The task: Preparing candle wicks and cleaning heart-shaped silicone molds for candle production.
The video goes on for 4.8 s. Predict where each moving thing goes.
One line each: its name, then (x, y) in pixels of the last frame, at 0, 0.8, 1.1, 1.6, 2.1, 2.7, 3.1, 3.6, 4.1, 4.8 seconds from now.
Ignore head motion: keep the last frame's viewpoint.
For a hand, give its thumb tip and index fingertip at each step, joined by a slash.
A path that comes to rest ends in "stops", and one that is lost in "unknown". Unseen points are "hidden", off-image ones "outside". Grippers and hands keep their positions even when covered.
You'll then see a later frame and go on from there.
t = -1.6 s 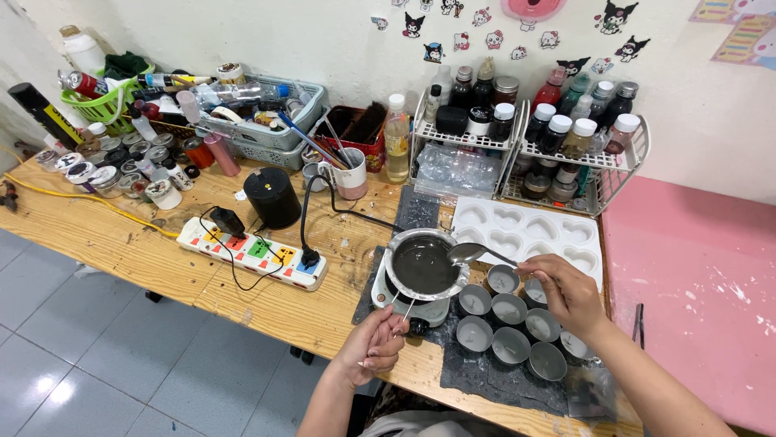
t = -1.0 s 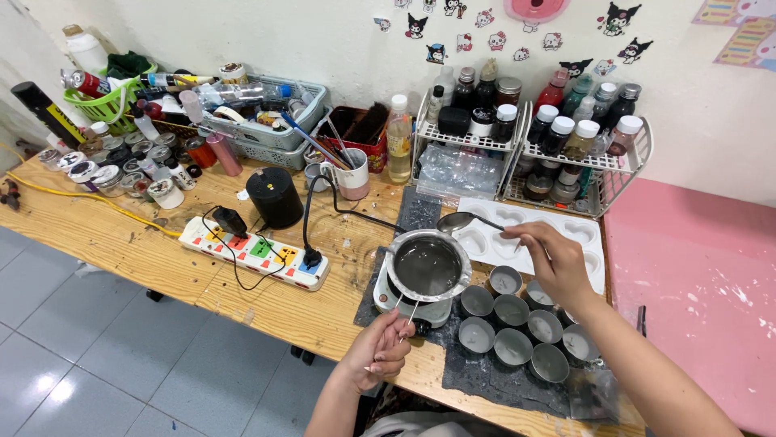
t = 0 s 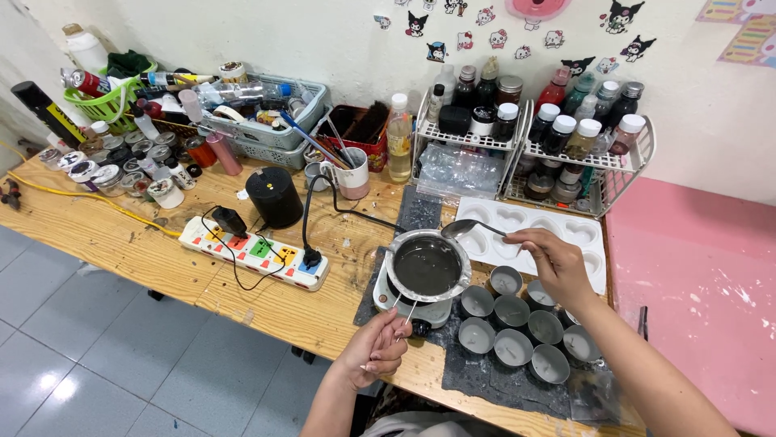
metal spoon: (481, 225) (496, 238) (496, 245) (499, 261) (499, 265) (496, 226) (477, 228) (480, 234) (470, 242) (449, 255)
left hand: (393, 308)/(395, 336) (394, 309)/(396, 336) (395, 311)/(400, 337) (404, 317)/(415, 344) (420, 322)/(437, 347) (412, 321)/(426, 348) (399, 314)/(404, 343) (397, 311)/(403, 340) (397, 311)/(404, 340) (403, 314)/(411, 343)
right hand: (524, 243)/(513, 238) (542, 256)/(528, 251) (546, 266)/(533, 259) (534, 297)/(528, 288) (529, 306)/(522, 294) (541, 257)/(531, 249) (516, 249)/(505, 244) (524, 252)/(512, 248) (506, 266)/(494, 253) (483, 274)/(456, 262)

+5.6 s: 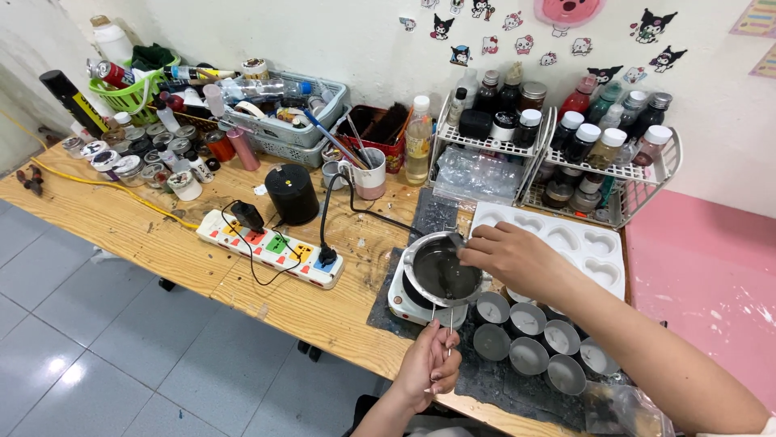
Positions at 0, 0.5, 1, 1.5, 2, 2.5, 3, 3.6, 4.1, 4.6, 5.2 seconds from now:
metal spoon: (457, 245) (461, 253) (467, 258) (508, 255) (513, 258) (495, 259) (452, 243) (424, 256) (444, 238) (458, 248) (445, 234)
left hand: (432, 320)/(448, 347) (431, 320)/(446, 348) (430, 319)/(445, 348) (430, 319)/(446, 347) (430, 321)/(447, 348) (433, 321)/(449, 348) (429, 319)/(452, 348) (431, 319)/(449, 350) (424, 317)/(439, 350) (423, 317)/(439, 349) (395, 310)/(416, 317)
right hand: (488, 268)/(462, 254) (492, 274)/(469, 258) (491, 270)/(479, 254) (539, 285)/(534, 276) (546, 293)/(541, 283) (538, 285)/(530, 277) (459, 241)/(461, 234) (437, 265)/(433, 255) (475, 249)/(467, 242) (498, 252)/(488, 252) (475, 245)/(468, 237)

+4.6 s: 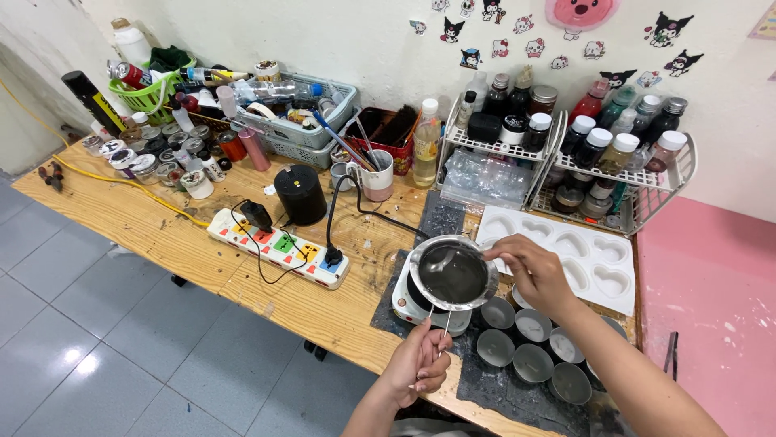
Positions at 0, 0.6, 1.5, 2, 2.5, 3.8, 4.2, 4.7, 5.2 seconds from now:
small steel melting pot with wire handle: (452, 273) (451, 270) (450, 272) (452, 272) (453, 271) (441, 272) stops
metal spoon: (461, 250) (446, 234) (445, 257) (469, 260) (469, 284) (466, 266) (464, 285) (471, 271) (462, 286)
left hand: (425, 318)/(439, 349) (397, 310)/(417, 318) (396, 308)/(412, 320) (397, 309)/(415, 319) (398, 311)/(416, 319) (394, 325)/(412, 332) (399, 331)/(418, 335) (414, 340)/(426, 337) (427, 350)/(428, 339)
right hand: (501, 255)/(491, 254) (477, 247)/(470, 238) (494, 260)/(482, 259) (513, 276)/(507, 269) (513, 312)/(497, 295) (491, 277)/(486, 267) (484, 275)/(474, 276) (506, 268)/(497, 263) (487, 269)/(477, 269)

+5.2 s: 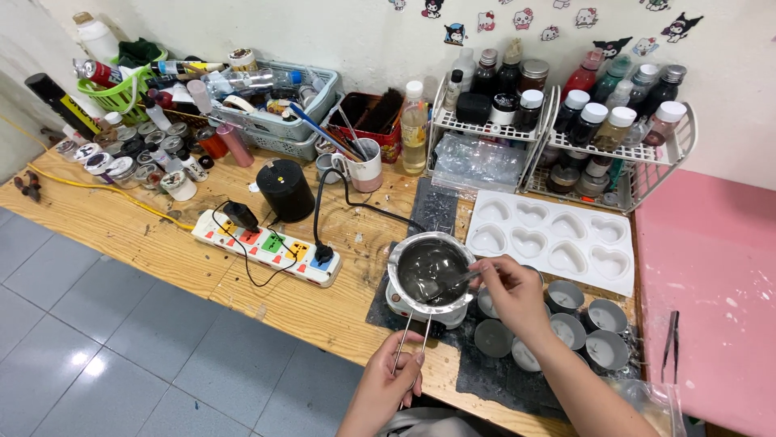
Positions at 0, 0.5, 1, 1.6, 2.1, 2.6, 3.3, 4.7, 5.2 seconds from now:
metal spoon: (458, 280) (463, 256) (452, 273) (462, 282) (459, 275) (462, 272) (462, 262) hidden (460, 274)
tealight cup with wax: hidden hidden hidden hidden hidden hidden (521, 280) (428, 276) (425, 280)
left hand: (423, 357)/(425, 343) (423, 359)/(424, 344) (424, 359)/(425, 345) (424, 360)/(425, 345) (425, 361)/(424, 345) (425, 361)/(424, 345) (434, 367)/(432, 345) stops
right hand: (483, 267)/(472, 267) (491, 267)/(484, 260) (470, 293)/(461, 276) (483, 273)/(474, 269) (476, 281)/(468, 272) (495, 266)/(485, 260) (538, 275)/(549, 270) (440, 268)/(450, 262) (477, 260)/(494, 260)

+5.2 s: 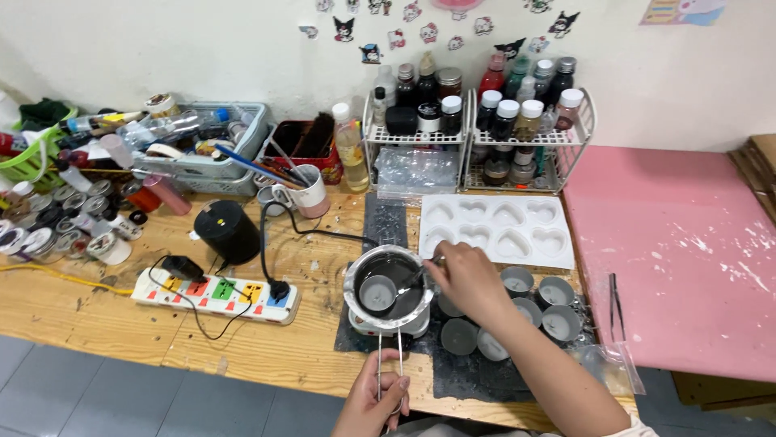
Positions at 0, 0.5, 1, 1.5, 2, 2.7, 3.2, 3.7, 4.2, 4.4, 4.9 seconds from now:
metal spoon: (415, 279) (414, 277) (413, 274) (413, 272) (400, 267) (405, 259) (399, 266) (397, 265) (399, 264) (408, 266) (420, 259)
tealight cup with wax: (378, 294) (393, 299) (399, 295) (384, 293) (377, 293) (382, 300) (386, 295) (392, 299) (387, 295) (397, 297) (397, 297)
left hand: (407, 380)/(402, 360) (389, 383)/(386, 359) (372, 387)/(371, 360) (378, 385)/(377, 356) (382, 382)/(381, 354) (381, 384)/(381, 355) (382, 382)/(380, 356) (380, 383)/(379, 357) (378, 382)/(378, 355) (371, 376)/(369, 348) (375, 371)/(374, 346)
right hand: (423, 264)/(439, 261) (415, 288)/(418, 279) (418, 292)/(417, 284) (426, 262)/(421, 262) (417, 266)/(413, 260) (429, 251)/(422, 249) (412, 267)/(405, 259) (431, 245)/(420, 248) (419, 269)/(409, 260) (424, 266)/(416, 249) (593, 258)/(586, 242)

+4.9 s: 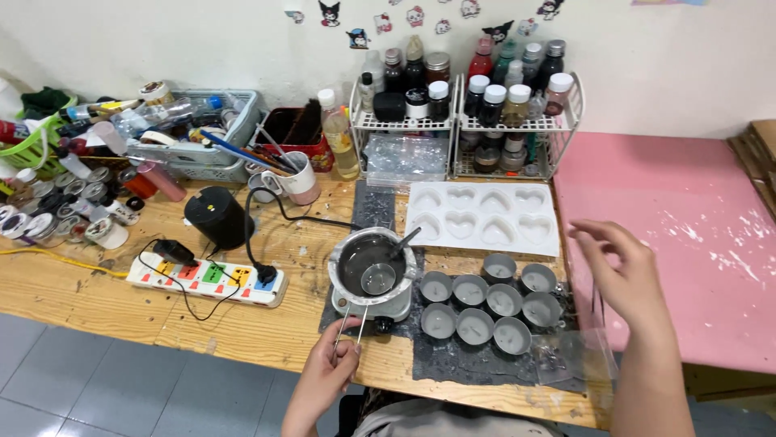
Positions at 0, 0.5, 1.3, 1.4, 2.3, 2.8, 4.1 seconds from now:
metal tweezers: (598, 306) (604, 287) (639, 280) (643, 273) (512, 204) (514, 211) (511, 214)
left hand: (360, 348)/(361, 324) (347, 340)/(314, 316) (526, 280)/(506, 260) (525, 276)/(503, 251) (514, 267)/(489, 244) (516, 271)/(491, 248) (515, 273)/(492, 251)
right hand: (578, 238)/(571, 223) (594, 294)/(622, 280) (638, 286)/(638, 273) (638, 279)/(636, 269) (511, 206)/(513, 202) (516, 213)/(516, 209) (509, 218)/(509, 211)

